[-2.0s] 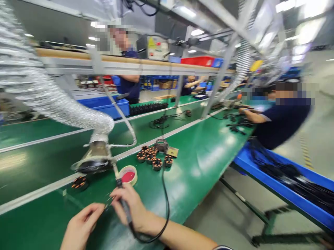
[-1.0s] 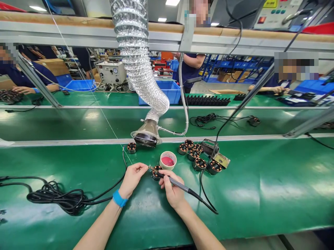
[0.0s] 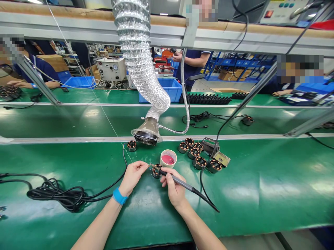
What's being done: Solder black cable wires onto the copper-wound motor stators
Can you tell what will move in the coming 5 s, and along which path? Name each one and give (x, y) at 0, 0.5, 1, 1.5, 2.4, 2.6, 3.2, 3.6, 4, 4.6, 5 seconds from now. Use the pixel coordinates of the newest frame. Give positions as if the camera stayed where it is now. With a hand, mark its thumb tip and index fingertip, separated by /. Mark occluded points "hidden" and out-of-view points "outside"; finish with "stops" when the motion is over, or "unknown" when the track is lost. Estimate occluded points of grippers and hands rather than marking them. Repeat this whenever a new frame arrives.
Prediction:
soldering iron: (178, 181) (176, 183) (176, 184) (176, 183) (155, 175) (157, 175) (178, 180) (178, 187) (179, 185) (176, 184) (162, 176)
left hand: (150, 164)/(150, 167) (151, 164)/(149, 167) (150, 164)/(149, 167) (150, 165)/(149, 167) (149, 169)/(150, 172) (150, 169)/(149, 174) stops
right hand: (168, 173)/(161, 170) (165, 176)/(159, 172) (167, 176)/(160, 172) (167, 176)/(160, 172) (152, 172)/(145, 162) (154, 171)/(147, 163) (167, 172)/(162, 170) (167, 178)/(160, 180) (169, 177)/(162, 179) (167, 175)/(161, 174) (157, 172)/(154, 164)

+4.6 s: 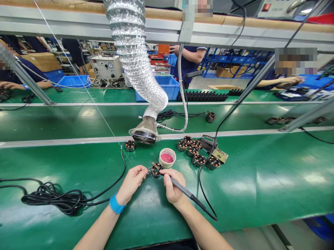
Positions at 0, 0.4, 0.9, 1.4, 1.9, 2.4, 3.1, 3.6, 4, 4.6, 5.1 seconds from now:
soldering iron: (176, 183) (161, 176) (158, 177) (160, 178) (165, 178) (172, 181) (181, 191) (184, 186) (183, 186) (186, 188) (170, 179)
right hand: (167, 175)/(160, 173) (156, 172)/(153, 163) (155, 174)/(149, 166) (156, 175)/(152, 166) (159, 171)/(158, 163) (166, 173)/(165, 167) (170, 182)/(164, 183) (174, 178)/(166, 180) (172, 179)/(164, 181) (175, 179)/(168, 178) (167, 169)/(164, 164)

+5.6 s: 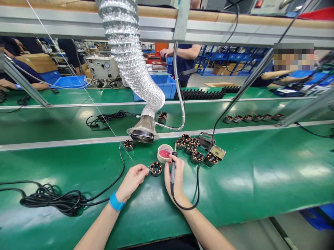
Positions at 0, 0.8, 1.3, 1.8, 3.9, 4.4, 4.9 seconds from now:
soldering iron: (173, 169) (162, 175) (163, 176) (163, 175) hidden hidden (162, 179)
copper-wound stator: (156, 169) (156, 168) (155, 167) (155, 168) hidden hidden (158, 180)
right hand: (169, 163)/(170, 156) (157, 172)/(156, 164) stops

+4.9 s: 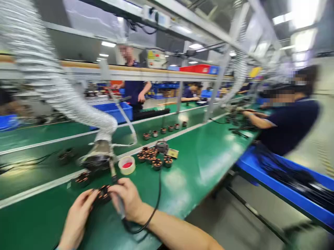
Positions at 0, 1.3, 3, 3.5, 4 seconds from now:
soldering iron: (118, 196) (118, 196) (113, 203) (107, 210) (102, 215)
copper-wound stator: (104, 193) (77, 188) (30, 167) stops
copper-wound stator: (82, 179) (76, 177) (17, 167) stops
left hand: (99, 192)/(96, 192) (82, 191)/(83, 180) outside outside unknown
right hand: (111, 195)/(108, 189) (116, 190)/(109, 188) (102, 205)/(97, 209) (93, 214)/(85, 215) (92, 219)/(83, 222)

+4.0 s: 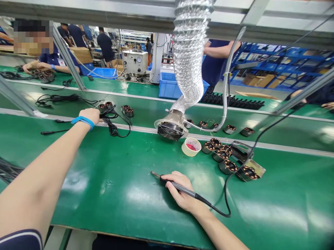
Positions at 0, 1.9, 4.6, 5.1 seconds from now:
soldering iron: (178, 187) (188, 178) (196, 178) (169, 155)
bundle of black cables: hidden (84, 86) (54, 97) (54, 97)
copper-wound stator: (190, 123) (190, 123) (136, 114) (127, 121)
right hand: (168, 182)/(162, 179) (177, 171)/(172, 166) (185, 168)/(178, 170) (158, 148)/(153, 149)

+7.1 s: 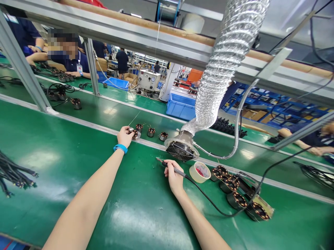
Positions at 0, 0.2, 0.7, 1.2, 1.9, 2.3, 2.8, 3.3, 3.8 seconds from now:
soldering iron: (175, 169) (177, 171) (176, 169) (171, 168) (169, 167) (171, 167) (173, 168) (192, 184) (223, 214)
copper-wound stator: (134, 135) (133, 134) (133, 134) (134, 147) (136, 148) stops
copper-wound stator: (139, 128) (139, 128) (139, 128) (139, 128) (126, 120) (123, 120) (130, 121) (136, 122) (141, 153)
left hand: (135, 132)/(130, 127) (134, 132)/(129, 127) (133, 131)/(128, 127) (134, 143)/(136, 136) (130, 124)/(132, 121) (120, 122)/(120, 120) (122, 127)/(126, 123) (122, 123)/(120, 122) (120, 149)/(116, 147)
right hand: (169, 162)/(164, 163) (171, 162)/(166, 163) (169, 160)/(164, 161) (164, 160)/(159, 161) (161, 159)/(157, 160) (165, 159)/(160, 158) (167, 159)/(163, 157) (184, 172)/(177, 170) (216, 201)/(212, 191)

